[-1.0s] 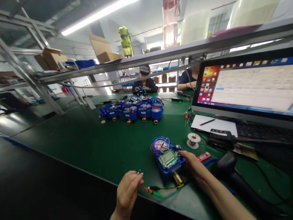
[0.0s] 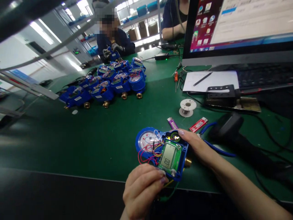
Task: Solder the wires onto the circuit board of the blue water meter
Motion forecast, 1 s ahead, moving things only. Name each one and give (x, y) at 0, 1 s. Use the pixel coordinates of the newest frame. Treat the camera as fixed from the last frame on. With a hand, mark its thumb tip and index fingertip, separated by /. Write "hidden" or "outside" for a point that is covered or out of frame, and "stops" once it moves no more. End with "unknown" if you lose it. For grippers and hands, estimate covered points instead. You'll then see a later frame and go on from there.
blue water meter with open circuit board and LCD: (164, 149) (160, 156)
left hand: (161, 187)/(164, 182) (161, 180)/(161, 180)

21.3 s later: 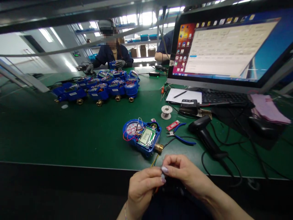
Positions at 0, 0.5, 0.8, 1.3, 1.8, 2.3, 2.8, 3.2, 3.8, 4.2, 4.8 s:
multicolored test cable with clips and connector: (157, 183) (159, 179) (155, 167) (153, 169) (153, 170) (153, 171) (143, 181) (152, 158) stops
left hand: (158, 182)/(167, 183) (159, 180)/(167, 181) (163, 178)/(160, 178) (161, 172)/(155, 176) (158, 173)/(154, 179) (159, 173)/(157, 180) (141, 172)/(138, 165) (120, 157)/(115, 152) (136, 132)/(138, 131) (139, 131)/(141, 130) (137, 126)/(140, 128)
right hand: (163, 171)/(164, 173) (187, 134)/(185, 142) (184, 142)/(184, 138) (160, 165)/(167, 174) (172, 150)/(176, 160) (167, 155)/(175, 165) (188, 141)/(186, 140) (193, 146)/(190, 140) (137, 125)/(134, 128) (137, 115)/(135, 117) (141, 120)/(143, 119)

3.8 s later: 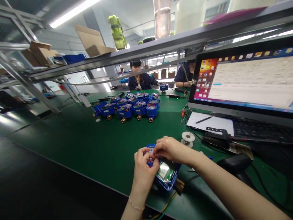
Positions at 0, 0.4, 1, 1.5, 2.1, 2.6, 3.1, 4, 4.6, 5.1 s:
blue water meter with open circuit board and LCD: (163, 168) (164, 166) (165, 166) (165, 165) (165, 165) (166, 165) (166, 165) (169, 162) (169, 161) (167, 170)
left hand: (155, 160)/(157, 159) (158, 159)/(161, 159) (157, 154)/(160, 156) (157, 154)/(159, 155) (156, 153)/(158, 155) (157, 152)/(159, 155) (157, 152)/(159, 154) (159, 149)/(160, 153) (161, 148)/(162, 151) (169, 154)/(168, 157)
right hand: (157, 153)/(154, 155) (158, 144)/(156, 145) (161, 148)/(163, 147) (164, 151)/(165, 148) (163, 147)/(162, 149) (162, 147)/(166, 149) (160, 149)/(163, 149) (166, 148)/(166, 149) (177, 138)/(168, 137) (185, 166)/(174, 158)

